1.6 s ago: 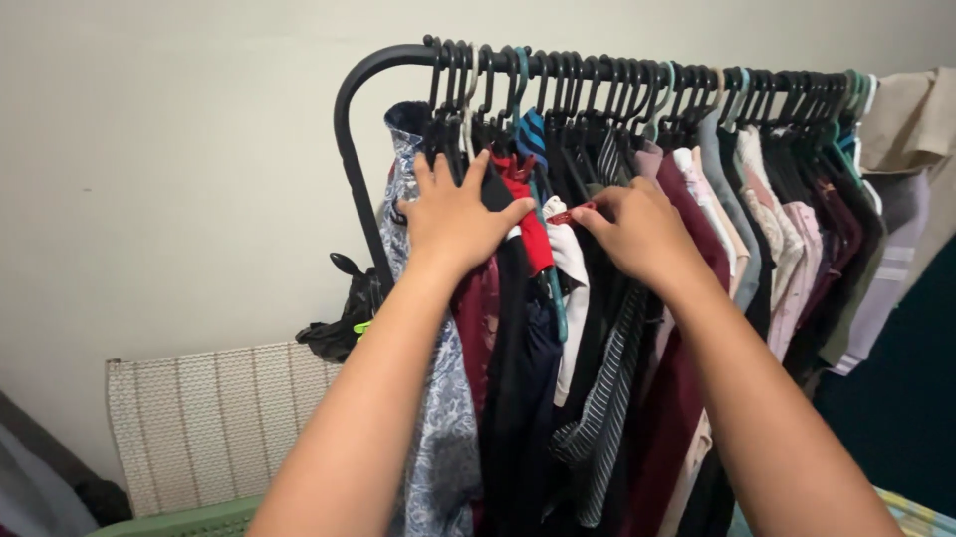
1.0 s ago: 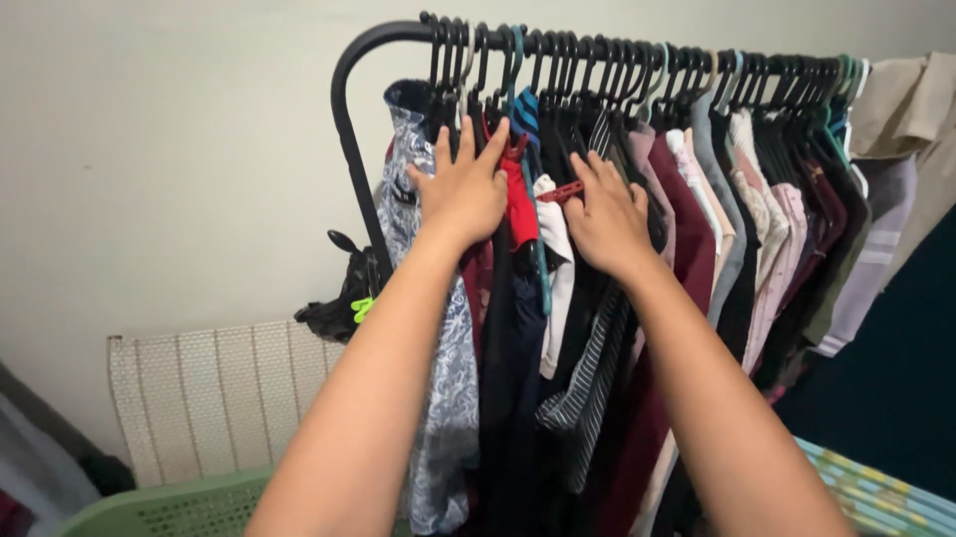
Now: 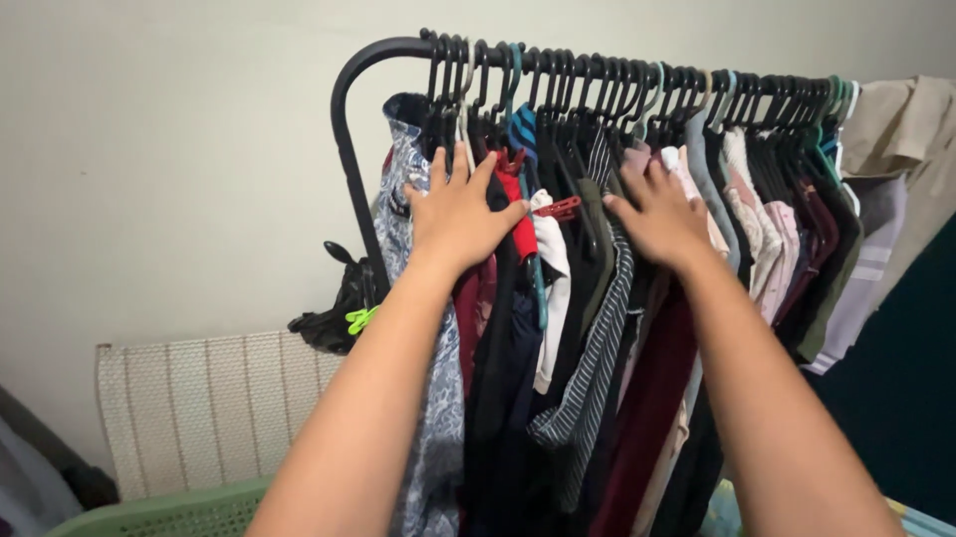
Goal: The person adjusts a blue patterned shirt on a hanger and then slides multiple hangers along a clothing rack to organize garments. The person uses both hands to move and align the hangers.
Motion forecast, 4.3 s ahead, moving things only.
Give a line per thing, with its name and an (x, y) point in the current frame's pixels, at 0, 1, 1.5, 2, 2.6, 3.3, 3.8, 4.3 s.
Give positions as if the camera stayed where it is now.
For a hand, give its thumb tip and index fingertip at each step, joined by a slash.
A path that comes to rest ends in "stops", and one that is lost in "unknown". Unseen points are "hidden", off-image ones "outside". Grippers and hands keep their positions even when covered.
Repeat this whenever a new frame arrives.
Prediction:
blue patterned shirt on hanger: (442, 351) (442, 351) (442, 351) (442, 351) (442, 351) (432, 319) stops
left hand: (524, 202)/(491, 159) (602, 219)/(585, 193) (614, 225)/(583, 181) (606, 226)/(601, 213) (607, 215)/(610, 208) (434, 102)/(437, 52) (420, 74)/(423, 74) (426, 79)/(421, 69)
right hand: (609, 195)/(624, 171) (644, 190)/(660, 160) (666, 183)/(695, 155) (709, 190)/(722, 180) (671, 181)/(697, 185) (668, 184)/(697, 182) (663, 185)/(690, 185) (661, 187)/(691, 181)

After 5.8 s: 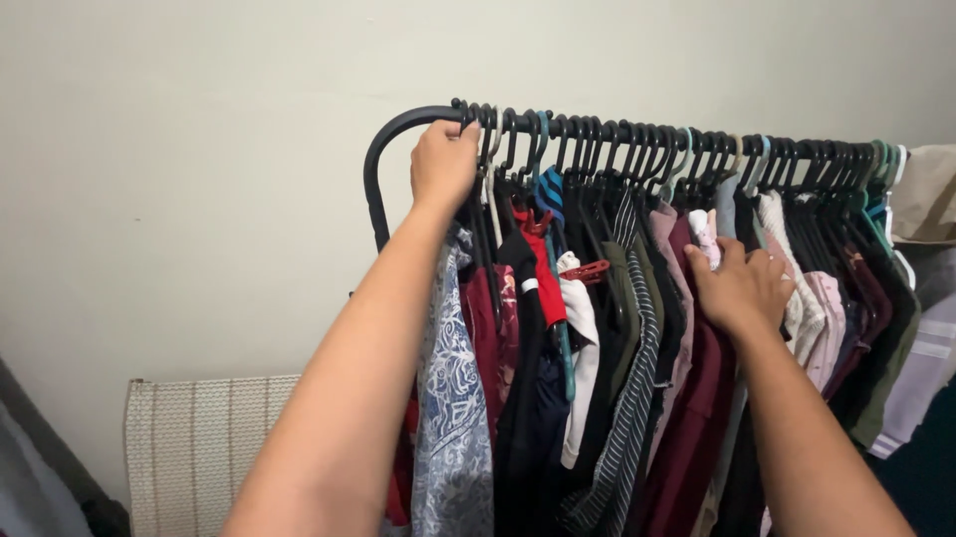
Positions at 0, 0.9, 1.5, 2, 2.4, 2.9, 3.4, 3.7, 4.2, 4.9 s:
left hand: (472, 127)/(468, 139) (469, 127)/(469, 139) (492, 146)/(489, 150) (506, 140)/(440, 111) (492, 138)/(484, 134) (533, 145)/(512, 144) (531, 143)/(514, 147) (529, 144)/(511, 147) (528, 157)/(531, 134) (547, 160)/(554, 136)

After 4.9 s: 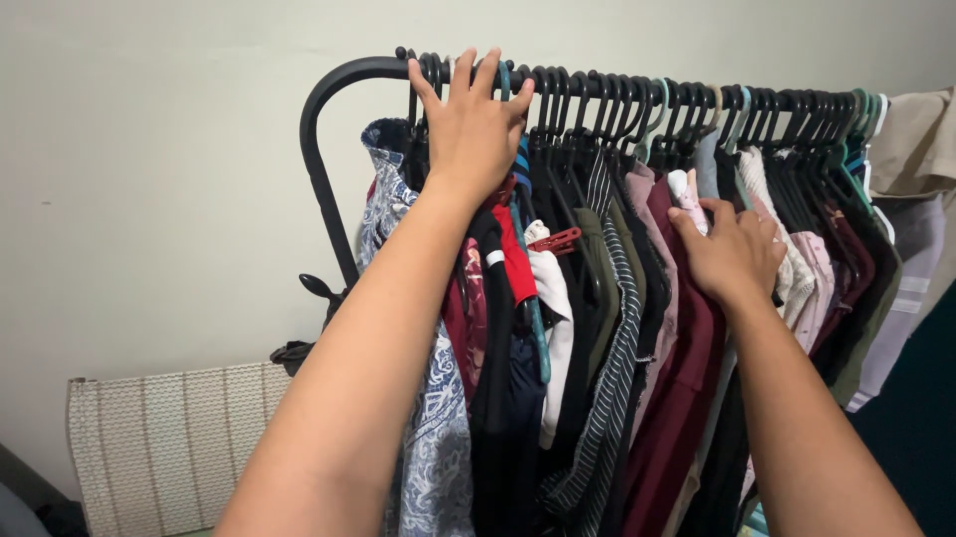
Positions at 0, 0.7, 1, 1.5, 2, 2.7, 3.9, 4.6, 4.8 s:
left hand: (519, 117)/(526, 89) (556, 151)/(551, 84) (557, 155)/(555, 86) (557, 166)/(567, 95) (555, 163)/(558, 93) (573, 171)/(574, 105) (576, 192)/(571, 149) (522, 181)/(515, 113) (519, 184)/(516, 116)
right hand: (676, 210)/(709, 208) (675, 211)/(710, 209) (676, 210)/(709, 207) (674, 213)/(707, 210) (676, 212)/(707, 210) (678, 214)/(709, 209) (607, 185)/(608, 126) (608, 190)/(617, 127) (609, 189)/(620, 127)

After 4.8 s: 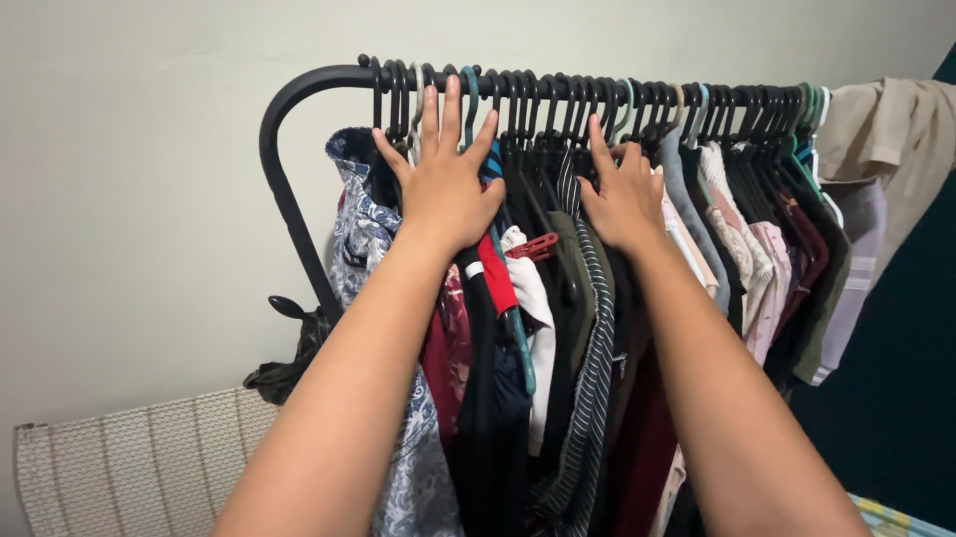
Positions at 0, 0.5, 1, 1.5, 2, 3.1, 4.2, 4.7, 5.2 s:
right hand: (585, 181)/(592, 119) (591, 178)/(605, 112) (617, 179)/(615, 103) (614, 167)/(632, 115) (631, 153)/(657, 108) (661, 163)/(683, 110) (684, 146)/(716, 108) (683, 137)/(714, 114) (712, 133)/(729, 110)

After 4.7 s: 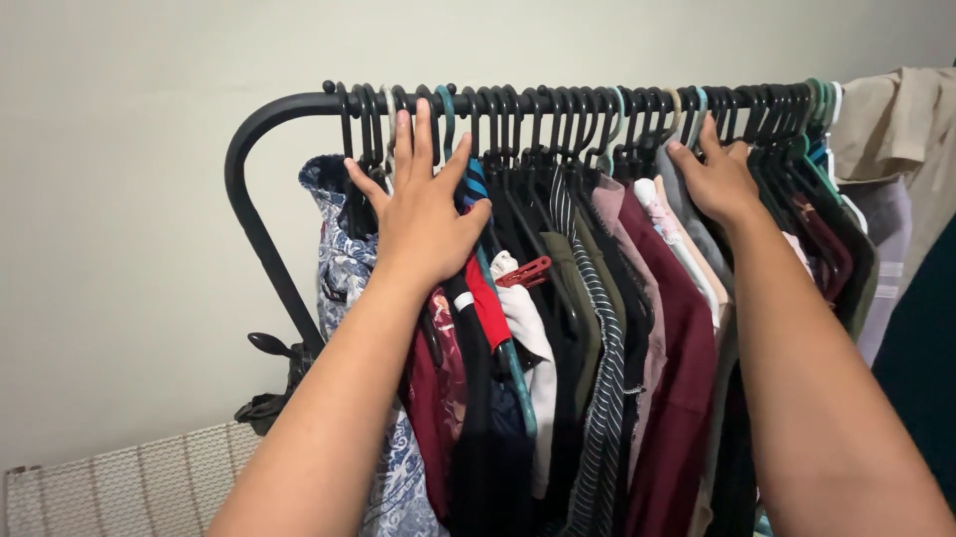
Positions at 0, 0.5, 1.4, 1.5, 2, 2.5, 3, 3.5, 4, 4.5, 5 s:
bunch of assorted clothes on hangers: (611, 328) (611, 329) (618, 328) (618, 329) (620, 332) (619, 328) (623, 330) (624, 327) (612, 325) (585, 322) (579, 316)
right hand: (675, 146)/(707, 119) (707, 139)/(723, 113) (721, 136)/(741, 138) (725, 139)/(761, 133) (707, 152)/(766, 117) (710, 150)/(767, 135) (715, 151)/(796, 149) (709, 159)/(754, 147) (709, 164)/(732, 159) (758, 175)/(780, 143) (754, 173)/(778, 130)

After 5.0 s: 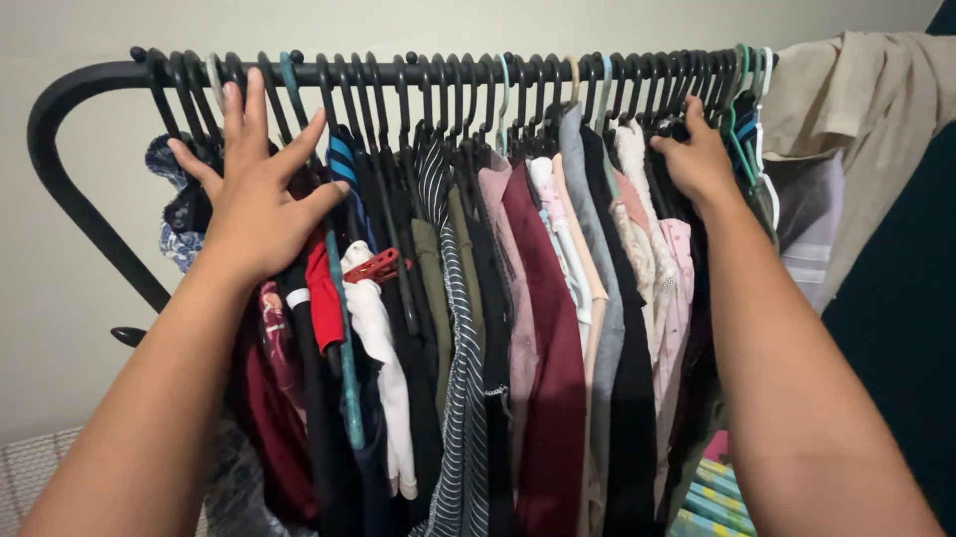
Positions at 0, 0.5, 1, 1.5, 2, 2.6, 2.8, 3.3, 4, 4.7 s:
right hand: (662, 146)/(690, 98) (684, 125)/(692, 96) (684, 140)/(696, 95) (691, 138)/(712, 96) (693, 131)/(729, 89) (686, 130)/(742, 95) (689, 133)/(747, 101) (745, 158)/(734, 144) (737, 171)/(752, 182) (741, 165)/(743, 170)

